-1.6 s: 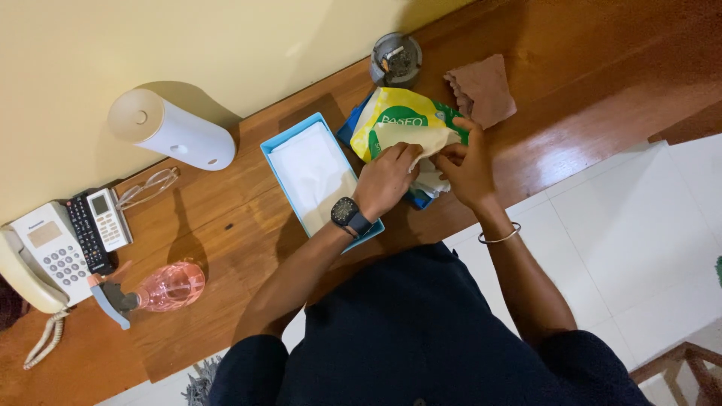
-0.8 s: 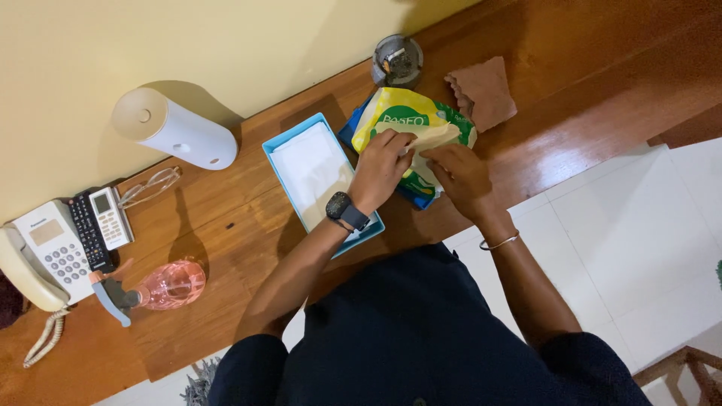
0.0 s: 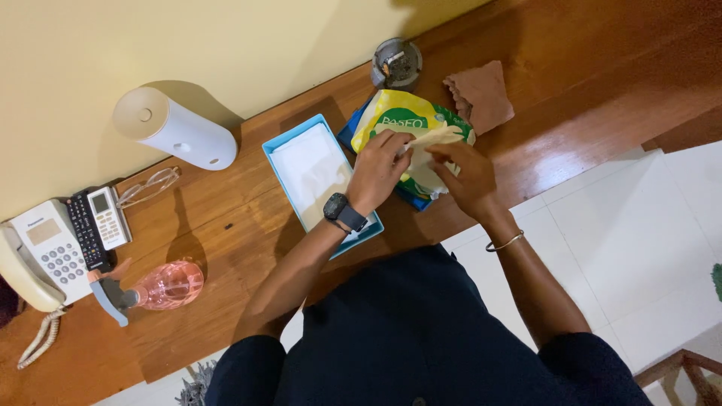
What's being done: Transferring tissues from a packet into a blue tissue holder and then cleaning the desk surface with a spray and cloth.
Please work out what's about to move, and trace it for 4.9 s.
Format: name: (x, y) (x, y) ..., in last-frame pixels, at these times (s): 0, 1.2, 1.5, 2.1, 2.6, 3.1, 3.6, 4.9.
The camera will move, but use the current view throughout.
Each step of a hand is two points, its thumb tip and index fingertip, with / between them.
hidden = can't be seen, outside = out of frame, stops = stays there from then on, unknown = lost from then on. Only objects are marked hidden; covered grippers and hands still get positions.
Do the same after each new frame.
yellow and green Paseo tissue packet: (408, 135) (407, 145) (410, 146) (412, 173) (387, 160) stops
bunch of white tissues: (429, 144) (436, 134) (442, 127) (447, 92) (444, 63) (421, 51) (411, 62) (459, 142)
left hand: (408, 154)/(410, 140) (409, 144)/(415, 125) (415, 137)/(422, 115) (414, 105)/(424, 74) (409, 80)/(416, 46) (386, 67)/(387, 36) (384, 71)/(384, 42) (449, 181)/(449, 127)
right hand: (431, 168)/(428, 150) (443, 145)/(455, 106) (446, 162)/(462, 130) (453, 150)/(479, 107) (456, 152)/(463, 139) (469, 160)/(473, 154) (448, 154)/(480, 128) (490, 145)/(491, 120)

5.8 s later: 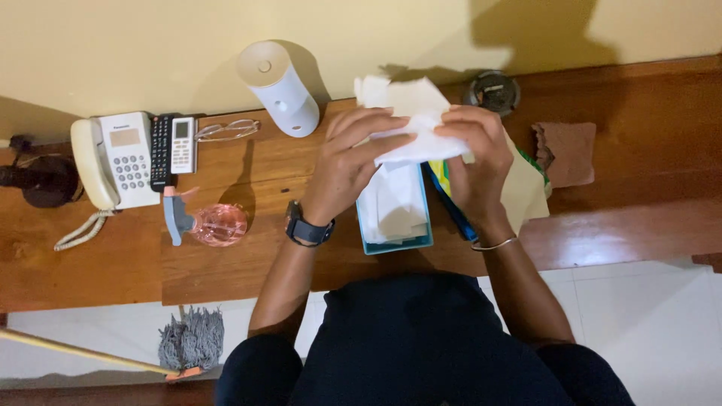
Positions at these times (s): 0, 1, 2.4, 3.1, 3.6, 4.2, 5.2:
yellow and green Paseo tissue packet: (496, 175) (496, 175) (496, 175) (496, 175) (496, 175) (501, 154) (501, 156)
bunch of white tissues: (408, 120) (383, 180) (381, 183) (383, 178) (389, 161) stops
left hand: (384, 154)/(409, 136) (371, 188)/(366, 168) (354, 176)/(364, 148) (371, 217)/(377, 157) (454, 170)/(470, 168) (465, 175)/(474, 177) (457, 196)/(474, 187)
right hand: (442, 137)/(442, 128) (421, 212)/(411, 211) (396, 211)/(400, 174) (392, 235)/(386, 177) (491, 207)/(496, 196) (499, 214)/(503, 206) (491, 201)/(505, 193)

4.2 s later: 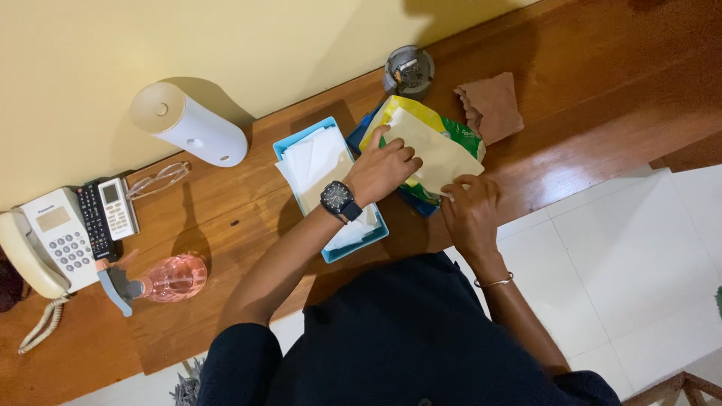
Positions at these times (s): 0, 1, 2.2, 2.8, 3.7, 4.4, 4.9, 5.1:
yellow and green Paseo tissue packet: (420, 144) (423, 143) (423, 143) (425, 145) (425, 155) (414, 185) stops
bunch of white tissues: (435, 152) (427, 166) (429, 170) (431, 168) (448, 143) (458, 121) stops
left hand: (403, 167)/(413, 167) (404, 188)/(418, 175) (415, 156)/(421, 151) (412, 154)/(420, 148) (411, 162)/(427, 146) (423, 141)/(440, 118) (436, 141)/(454, 109) (437, 145)/(456, 97)
right hand: (444, 197)/(445, 189) (433, 187)/(443, 176) (426, 187)/(437, 158) (431, 195)/(434, 171) (449, 170)/(466, 141) (472, 142)/(470, 138) (490, 126)/(497, 101) (495, 112)/(498, 87)

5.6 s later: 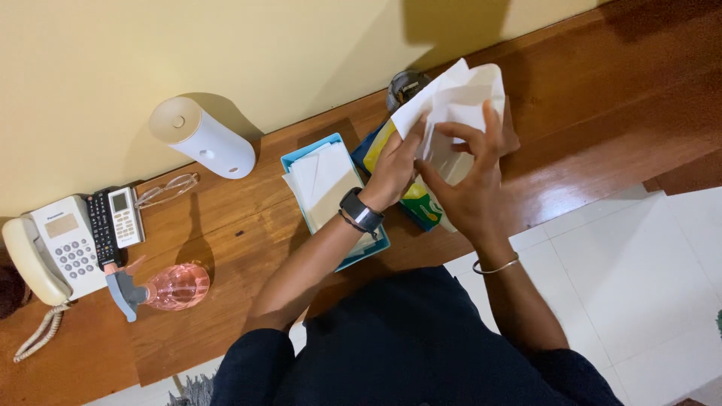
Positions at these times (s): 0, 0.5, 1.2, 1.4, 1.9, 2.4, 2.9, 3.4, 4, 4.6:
bunch of white tissues: (453, 111) (450, 126) (436, 143) (433, 147) (428, 149) (421, 162) (372, 165) (316, 160) (314, 203) (316, 208)
left hand: (418, 127)/(428, 115) (418, 133)/(434, 130) (404, 138)/(417, 125) (413, 140)/(432, 134) (399, 130)/(431, 127) (395, 146)/(418, 139) (341, 137)/(363, 124) (309, 180)/(318, 159) (333, 256)/(339, 226) (335, 255)/(311, 197)
right hand: (418, 165)/(479, 106) (433, 154)/(435, 144) (409, 183)/(432, 139) (416, 175)/(435, 142) (443, 169)/(450, 167) (438, 171)/(433, 147) (405, 193)/(404, 162) (347, 157)/(345, 145) (361, 208)/(340, 197) (347, 246)/(336, 182)

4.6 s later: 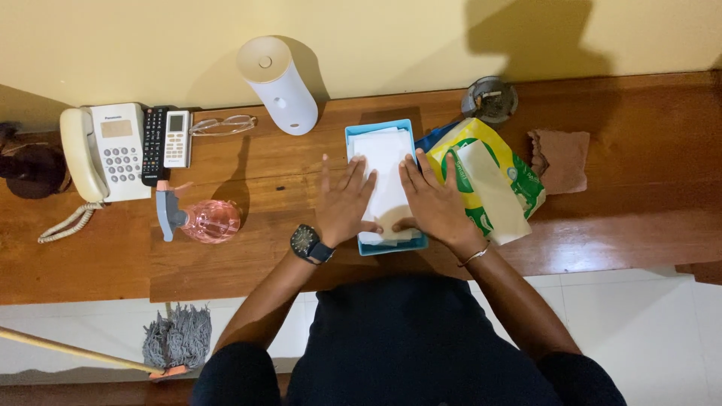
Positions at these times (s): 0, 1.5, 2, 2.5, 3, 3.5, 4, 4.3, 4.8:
yellow and green Paseo tissue packet: (485, 176) (485, 176) (487, 166) stops
bunch of white tissues: (384, 185) (410, 160) stops
left hand: (381, 236)/(373, 172) (387, 232)/(391, 155) (386, 234)/(394, 156) (387, 234)/(393, 156) (402, 216)/(401, 153) (491, 197)/(497, 182) (482, 209)/(468, 207) (485, 203)/(494, 190) (490, 198)/(517, 185)
right hand: (395, 231)/(404, 165) (516, 170)/(530, 157) (482, 182)/(485, 181) (497, 161)/(501, 162) (547, 179)/(547, 172) (507, 201)/(523, 189) (496, 209)/(538, 179) (519, 200)/(540, 182) (520, 205)/(548, 183)

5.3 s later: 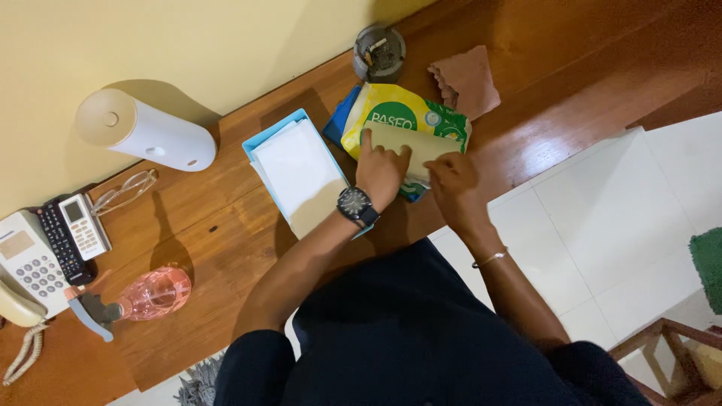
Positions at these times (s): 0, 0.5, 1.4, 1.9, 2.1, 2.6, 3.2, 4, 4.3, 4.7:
yellow and green Paseo tissue packet: (403, 133) (403, 139) (404, 137) (402, 137) (405, 140) (405, 139) (396, 150) (353, 125) hidden hidden
bunch of white tissues: (413, 149) (394, 151) (399, 151) (394, 153) (395, 156) (390, 155) (417, 124) (462, 131) (421, 141) (390, 139)
left hand: (396, 159)/(404, 149) (374, 168)/(378, 169) (368, 164)/(372, 165) (364, 163)/(370, 162) (362, 165)/(370, 160) (361, 164)/(370, 154) (384, 164)/(380, 157) (384, 167)/(379, 107) (351, 143)/(373, 132) (345, 150)/(387, 134)
right hand: (434, 173)/(431, 164) (404, 167)/(398, 154) (393, 163)/(388, 143) (386, 159)/(382, 147) (394, 157)/(392, 149) (412, 156)/(413, 150) (463, 127)/(465, 122) (542, 66)/(558, 40) (484, 87)/(493, 73) (386, 179)/(379, 155)

